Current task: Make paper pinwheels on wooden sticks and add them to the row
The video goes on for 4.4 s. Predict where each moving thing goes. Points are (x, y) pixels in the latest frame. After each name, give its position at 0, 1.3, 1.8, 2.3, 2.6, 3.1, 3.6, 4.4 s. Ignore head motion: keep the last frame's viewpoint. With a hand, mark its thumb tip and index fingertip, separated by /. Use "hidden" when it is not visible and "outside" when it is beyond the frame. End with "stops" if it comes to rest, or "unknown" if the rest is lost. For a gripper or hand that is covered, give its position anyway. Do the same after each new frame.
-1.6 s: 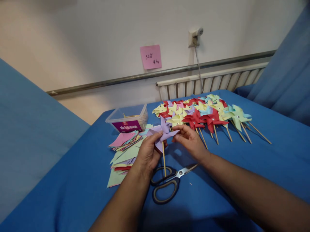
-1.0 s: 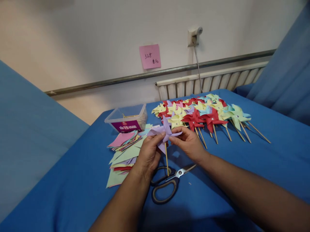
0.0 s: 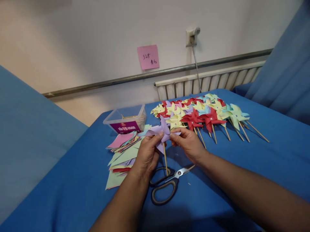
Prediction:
purple paper pinwheel on a wooden stick: (164, 134) (169, 137) (172, 134) (172, 134) (172, 136) (171, 143) (171, 143) (162, 135)
left hand: (166, 133)/(165, 131) (174, 138)/(171, 135) (167, 133)/(171, 133) (169, 134)/(171, 136) (174, 139)/(172, 139) (173, 141)/(172, 138) (175, 141)/(174, 138) (164, 134)/(160, 133)
right hand: (170, 135)/(171, 134) (169, 137)/(170, 128) (173, 132)/(172, 128) (173, 133)/(171, 128) (171, 136)/(169, 130) (177, 129)/(174, 130) (175, 129)/(175, 132) (172, 131)/(171, 136)

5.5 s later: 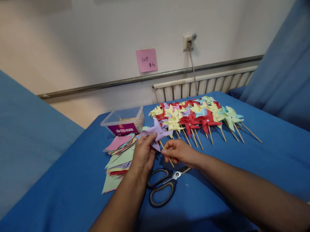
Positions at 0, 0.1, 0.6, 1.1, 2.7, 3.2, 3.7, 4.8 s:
purple paper pinwheel on a wooden stick: (157, 134) (156, 134) (155, 134) (154, 132) (223, 121) stops
left hand: (159, 133)/(156, 134) (160, 133)/(156, 134) (158, 132)/(155, 133) (158, 131)/(155, 130) (171, 138)/(171, 135) (168, 142)/(167, 140) (170, 146)/(172, 145) (114, 149)/(114, 154)
right hand: (161, 152)/(166, 154) (160, 151)/(166, 154) (159, 152)/(165, 151) (158, 150)/(165, 148) (241, 125)/(238, 131) (244, 128)/(246, 138) (189, 150)/(194, 159) (165, 146)/(167, 153)

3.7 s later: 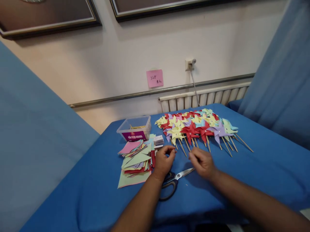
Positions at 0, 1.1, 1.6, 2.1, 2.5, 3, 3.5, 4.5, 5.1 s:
pink paper square with diagonal cuts: (130, 148) (130, 148) (130, 148) (129, 148) (129, 139) (177, 136) (174, 139) (174, 149) (175, 145)
left hand: (174, 151)/(176, 150) (129, 152)/(129, 156) (125, 152)/(125, 155) (128, 152)/(127, 153) (124, 142)/(123, 143) (170, 144)/(174, 143) (166, 146)/(168, 138) (167, 142)/(167, 142) (165, 141)/(167, 145)
right hand: (189, 154)/(193, 162) (170, 150)/(172, 156) (167, 156)/(170, 162) (168, 156)/(170, 161) (169, 153)/(170, 158) (186, 133)/(173, 138) (178, 138)/(173, 138) (173, 146)/(171, 145) (176, 142)/(173, 140)

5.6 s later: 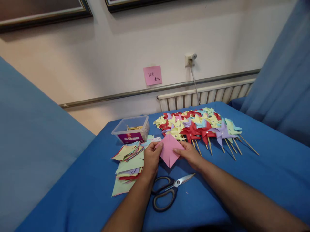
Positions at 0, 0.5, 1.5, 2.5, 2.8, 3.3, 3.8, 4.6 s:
pink paper square with diagonal cuts: (170, 150) (175, 151) (164, 146) (167, 146) (167, 145) stops
left hand: (164, 144)/(162, 146) (170, 147)/(171, 145) (165, 145)/(164, 141) (169, 146)/(168, 143) (170, 147)/(168, 144) (172, 148)/(169, 144) (172, 148)/(169, 144) (173, 149)/(168, 147)
right hand: (173, 150)/(172, 146) (178, 143)/(179, 141) (170, 157)/(169, 158) (175, 151)/(176, 154) stops

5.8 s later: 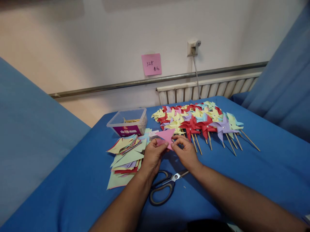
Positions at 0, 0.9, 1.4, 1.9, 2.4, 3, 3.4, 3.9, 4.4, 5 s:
pink paper square with diagonal cuts: (166, 137) (172, 154) (171, 146) stops
left hand: (170, 143)/(165, 143) (173, 155)/(172, 147) (173, 149)/(171, 144) (173, 148)/(168, 150) (172, 148)/(166, 151) (173, 148)/(167, 152) (169, 141)/(169, 147) (171, 142)/(169, 148) stops
right hand: (172, 144)/(174, 148) (173, 150)/(172, 142) (172, 144)/(174, 139) (171, 144)/(173, 140) (174, 141)/(172, 140) (171, 144)/(173, 141) (173, 142)/(175, 138) (173, 142)/(175, 139) (173, 142)/(174, 140) (173, 146)/(174, 140)

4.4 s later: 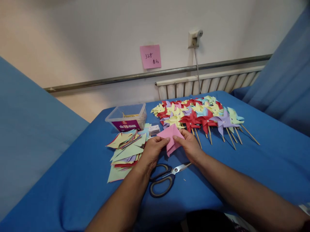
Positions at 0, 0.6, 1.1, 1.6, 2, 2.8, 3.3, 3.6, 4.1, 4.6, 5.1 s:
pink paper square with diagonal cuts: (171, 139) (171, 140) (171, 139) (172, 136) (172, 137) (171, 138) (171, 139) (170, 139) (163, 134) stops
left hand: (172, 138)/(168, 143) (171, 138)/(167, 142) (170, 137)/(166, 142) (177, 146)/(171, 137) (173, 142)/(168, 137) (173, 139)/(168, 141) (172, 139)/(165, 142) (172, 140)/(165, 144) (163, 135)/(158, 139) (165, 135)/(158, 139) (169, 137)/(162, 140)
right hand: (173, 136)/(174, 134) (173, 139)/(173, 134) (171, 142)/(172, 134) (173, 139)/(174, 133) (173, 140)/(174, 132) (171, 140)/(172, 133) (171, 140)/(172, 134) (171, 141)/(172, 134) (170, 151)/(164, 143) (172, 149)/(164, 144) (172, 142)/(171, 143)

